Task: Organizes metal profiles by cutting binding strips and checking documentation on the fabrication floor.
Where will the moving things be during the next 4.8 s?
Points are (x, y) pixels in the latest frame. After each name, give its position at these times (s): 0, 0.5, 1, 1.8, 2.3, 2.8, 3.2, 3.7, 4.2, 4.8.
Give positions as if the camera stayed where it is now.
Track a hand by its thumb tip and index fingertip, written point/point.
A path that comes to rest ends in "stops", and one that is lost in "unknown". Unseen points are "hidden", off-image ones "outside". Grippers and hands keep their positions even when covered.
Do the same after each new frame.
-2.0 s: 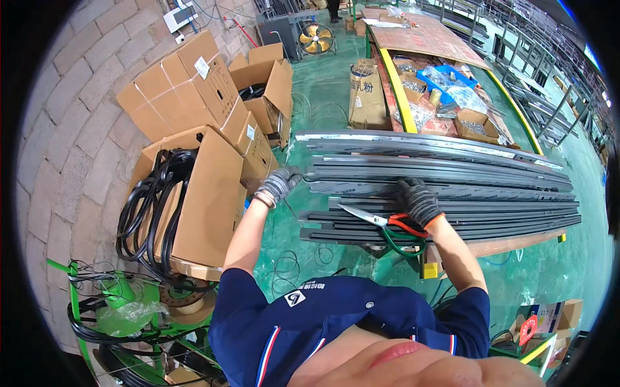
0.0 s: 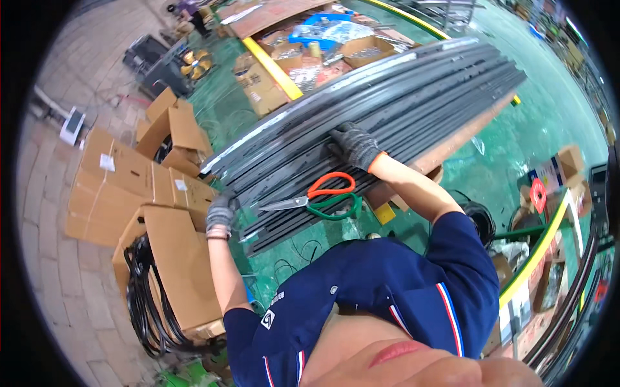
left hand: (234, 203)/(235, 197) (229, 203)/(230, 195) (235, 202)/(233, 195) (238, 201)/(235, 192) (238, 202)/(235, 192) (233, 204)/(231, 198) (231, 203)/(230, 195) (227, 204)/(225, 197) (225, 206)/(224, 199) (220, 207)/(219, 200)
right hand: (332, 147)/(337, 137) (330, 147)/(334, 137) (333, 144)/(335, 135) (383, 105)/(391, 93) (390, 109)/(401, 105) (317, 155)/(321, 143) (322, 150)/(331, 140) (366, 114)/(376, 113) (345, 130)/(354, 126) (340, 139)/(347, 132)

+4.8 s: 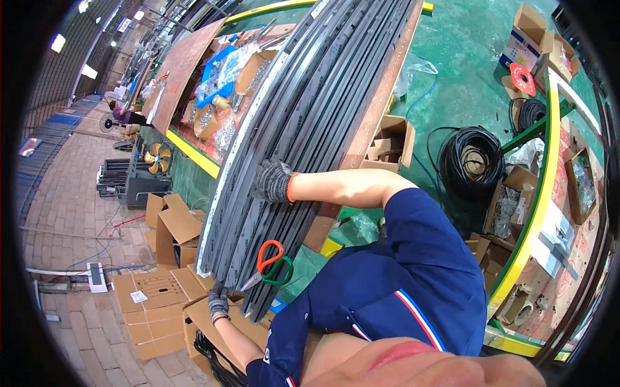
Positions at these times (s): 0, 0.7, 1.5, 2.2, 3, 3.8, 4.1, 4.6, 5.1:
right hand: (263, 198)/(268, 184) (265, 176)/(270, 167) (276, 149)/(278, 144) (278, 144)/(287, 130) (281, 149)/(285, 127) stops

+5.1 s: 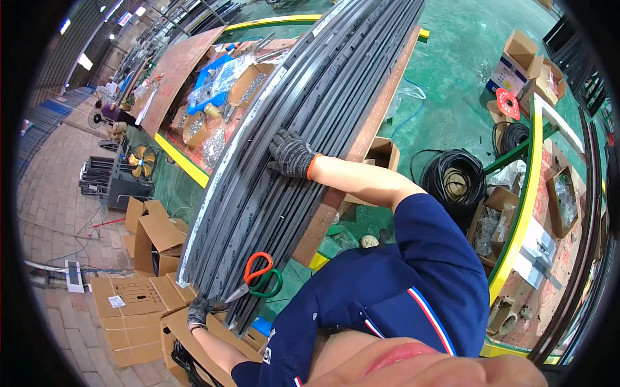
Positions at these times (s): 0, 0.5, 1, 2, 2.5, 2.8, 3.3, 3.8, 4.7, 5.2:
scissors with orange and green handles: (252, 283) (252, 283) (248, 285) (226, 329) (224, 329) (228, 320) (244, 287) (234, 288) stops
thin black rubber sealing strip: hidden hidden (214, 298) (239, 318) (240, 320) (237, 326) (236, 317) (231, 316) stops
left hand: (204, 297)/(207, 297) (205, 290)/(204, 287) (213, 297)/(210, 292) (216, 287)/(216, 282) (218, 288)/(218, 285) (208, 293)/(209, 289) (205, 288)/(205, 286) (213, 292)/(210, 287) stops
right hand: (272, 165)/(275, 143) (269, 166)/(269, 149) (272, 276)/(251, 271) (228, 320)/(240, 319) (228, 322)/(242, 320) (242, 316)/(238, 303) (266, 277)/(252, 273) (217, 291)/(209, 285) stops

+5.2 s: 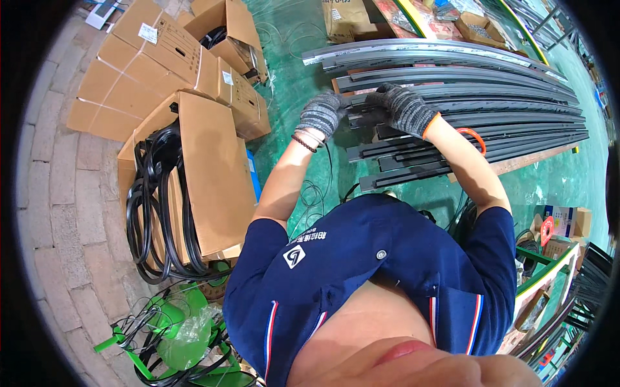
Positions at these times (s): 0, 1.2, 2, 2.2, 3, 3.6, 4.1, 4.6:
thin black rubber sealing strip: (328, 155) (331, 150) (329, 152) (330, 148) (323, 111) (318, 99) (309, 158) (315, 166)
left hand: (346, 111)/(345, 104) (345, 112)/(345, 104) (348, 111)/(346, 103) (348, 111)/(347, 97) (323, 122)/(320, 121) (319, 105)/(309, 104) (321, 109)/(315, 101) (331, 111)/(330, 102)
right hand: (377, 115)/(371, 101) (381, 119)/(370, 101) (377, 120)/(368, 102) (368, 119)/(362, 104) (369, 121)/(370, 105) (385, 118)/(387, 102) (370, 121)/(373, 104) (421, 108)/(420, 97)

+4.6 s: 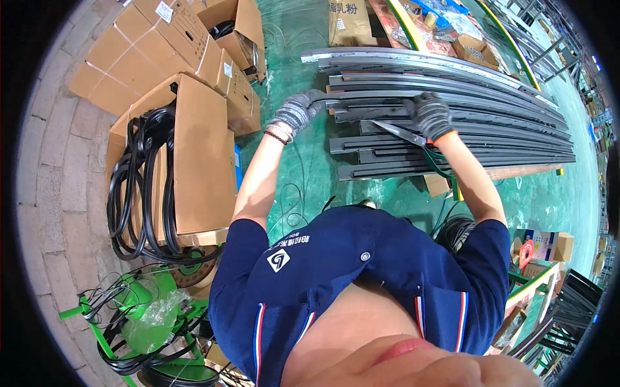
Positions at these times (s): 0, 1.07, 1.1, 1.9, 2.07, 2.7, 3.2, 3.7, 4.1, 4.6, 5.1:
thin black rubber sealing strip: (298, 155) (306, 141) (306, 142) (319, 108) (318, 109) hidden hidden hidden hidden hidden hidden
left hand: (320, 105)/(320, 97) (317, 104)/(317, 99) (315, 104)/(315, 98) (318, 103)/(319, 99) (317, 104)/(316, 99) (307, 106)/(308, 97) (302, 107)/(304, 99) stops
right hand: (404, 111)/(405, 102) (417, 102)/(423, 101) (422, 101)/(429, 101) (469, 104)/(474, 105) (477, 107)/(478, 106) (493, 109)/(495, 106) (510, 111)/(510, 108) (509, 109)/(511, 110) (522, 115)/(520, 112) stops

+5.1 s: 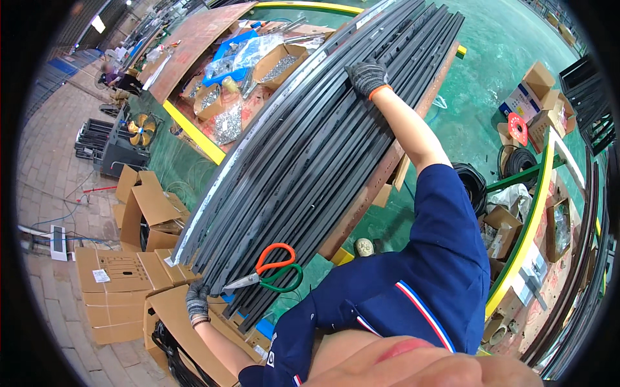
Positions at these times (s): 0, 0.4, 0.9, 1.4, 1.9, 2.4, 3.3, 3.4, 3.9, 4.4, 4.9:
scissors with orange and green handles: (263, 275) (263, 275) (263, 275) (265, 263) (239, 307) (233, 312) (233, 307) (237, 303) (242, 283) stops
thin black rubber sealing strip: hidden hidden (213, 290) (228, 304) (236, 313) (235, 311) (232, 311) (227, 310) (220, 301) (222, 296) (222, 294)
left hand: (205, 288)/(202, 281) (205, 289)/(202, 283) (208, 285)/(206, 282) (212, 276)/(209, 269) (213, 273)/(210, 268) (212, 274)/(210, 267) (211, 276)/(210, 271) (206, 277)/(206, 272) (196, 262)/(194, 257) (202, 257)/(200, 251) (203, 256)/(202, 251)
right hand: (353, 69)/(356, 67) (351, 68)/(355, 68) (310, 230)/(292, 211) (289, 262)/(265, 247) (242, 303)/(248, 303) (235, 309)/(242, 308) (235, 313)/(244, 304) (247, 308)/(240, 292) (232, 262)/(220, 253) (211, 247)/(208, 244) (211, 251)/(207, 244)

